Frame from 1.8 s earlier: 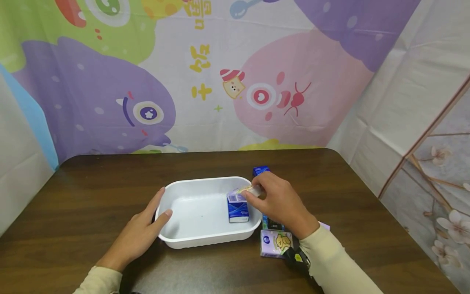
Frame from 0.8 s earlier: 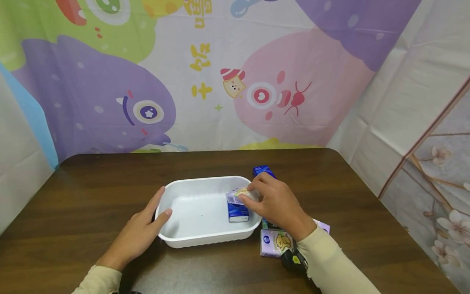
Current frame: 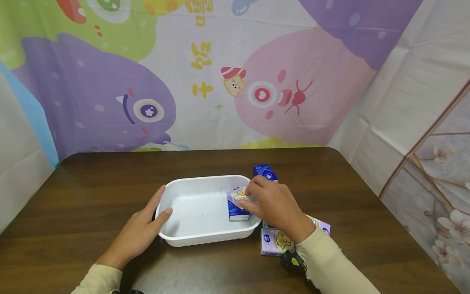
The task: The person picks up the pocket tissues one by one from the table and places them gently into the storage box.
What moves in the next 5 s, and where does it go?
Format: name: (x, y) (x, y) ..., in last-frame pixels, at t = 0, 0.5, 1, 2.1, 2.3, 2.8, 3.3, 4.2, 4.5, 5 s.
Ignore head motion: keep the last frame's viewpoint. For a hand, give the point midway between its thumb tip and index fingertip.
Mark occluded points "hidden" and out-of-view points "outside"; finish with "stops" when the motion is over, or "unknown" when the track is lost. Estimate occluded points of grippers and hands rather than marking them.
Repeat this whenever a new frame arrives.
right hand: (240, 197) (240, 197) (239, 201) (240, 203) (241, 201) (241, 201) (241, 200) (252, 185) (256, 186) (261, 191)

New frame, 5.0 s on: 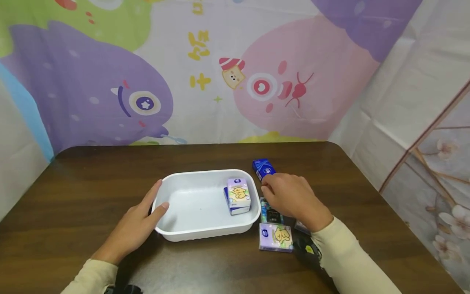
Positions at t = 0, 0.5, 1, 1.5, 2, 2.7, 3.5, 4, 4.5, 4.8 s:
black and teal tissue pack: (272, 213) (272, 213) (269, 211) (268, 210) (269, 210) (271, 207) (274, 206) (274, 205) (273, 201) (270, 196)
right hand: (259, 186) (260, 192) (260, 198) (258, 201) (259, 199) (263, 200) (266, 201) (266, 200) (265, 195) (261, 189)

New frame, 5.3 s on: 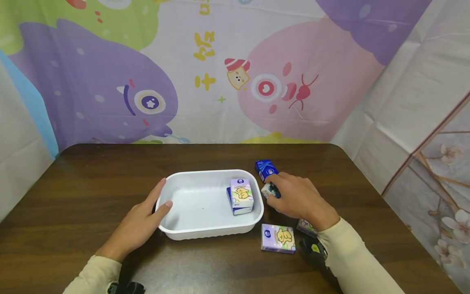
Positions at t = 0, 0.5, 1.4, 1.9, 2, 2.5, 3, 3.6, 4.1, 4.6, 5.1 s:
black and teal tissue pack: (271, 193) (269, 190) (268, 187) (267, 185) (267, 185) (265, 186) (264, 185) (258, 183) (249, 188) (241, 199) (233, 205)
right hand: (263, 187) (262, 184) (262, 181) (261, 178) (261, 178) (258, 174) (257, 171) (252, 173) (243, 181) (237, 189) (228, 199)

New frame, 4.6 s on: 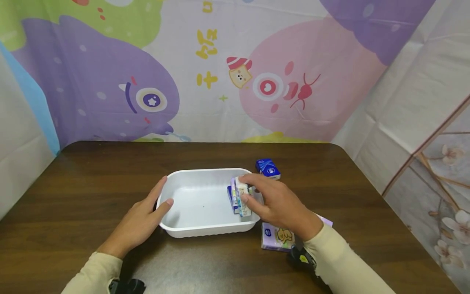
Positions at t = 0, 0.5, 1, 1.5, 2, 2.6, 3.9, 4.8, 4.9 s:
black and teal tissue pack: (242, 198) (234, 204) (227, 205) (222, 208) (218, 210) (217, 208) (215, 206) stops
right hand: (238, 188) (229, 198) (223, 205) (219, 211) (218, 211) (216, 212) (216, 206) (216, 209) (216, 211)

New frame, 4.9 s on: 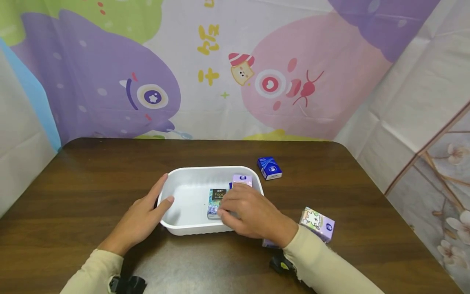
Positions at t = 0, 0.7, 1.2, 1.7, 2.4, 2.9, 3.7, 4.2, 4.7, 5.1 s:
right hand: (217, 209) (216, 213) (222, 208) (232, 194) (251, 177) (257, 176) (263, 175) (262, 179) stops

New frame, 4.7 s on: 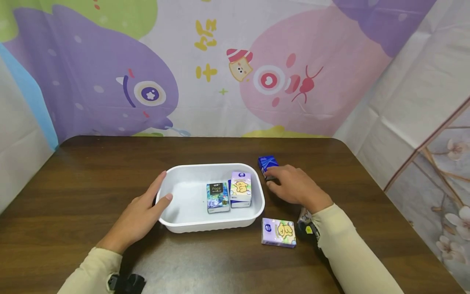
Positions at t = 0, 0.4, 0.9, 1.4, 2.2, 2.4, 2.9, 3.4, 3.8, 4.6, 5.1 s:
right hand: (261, 177) (261, 178) (262, 178) (261, 178) (265, 174) (266, 175) (267, 174) (267, 171) (268, 169) (268, 166) (267, 162)

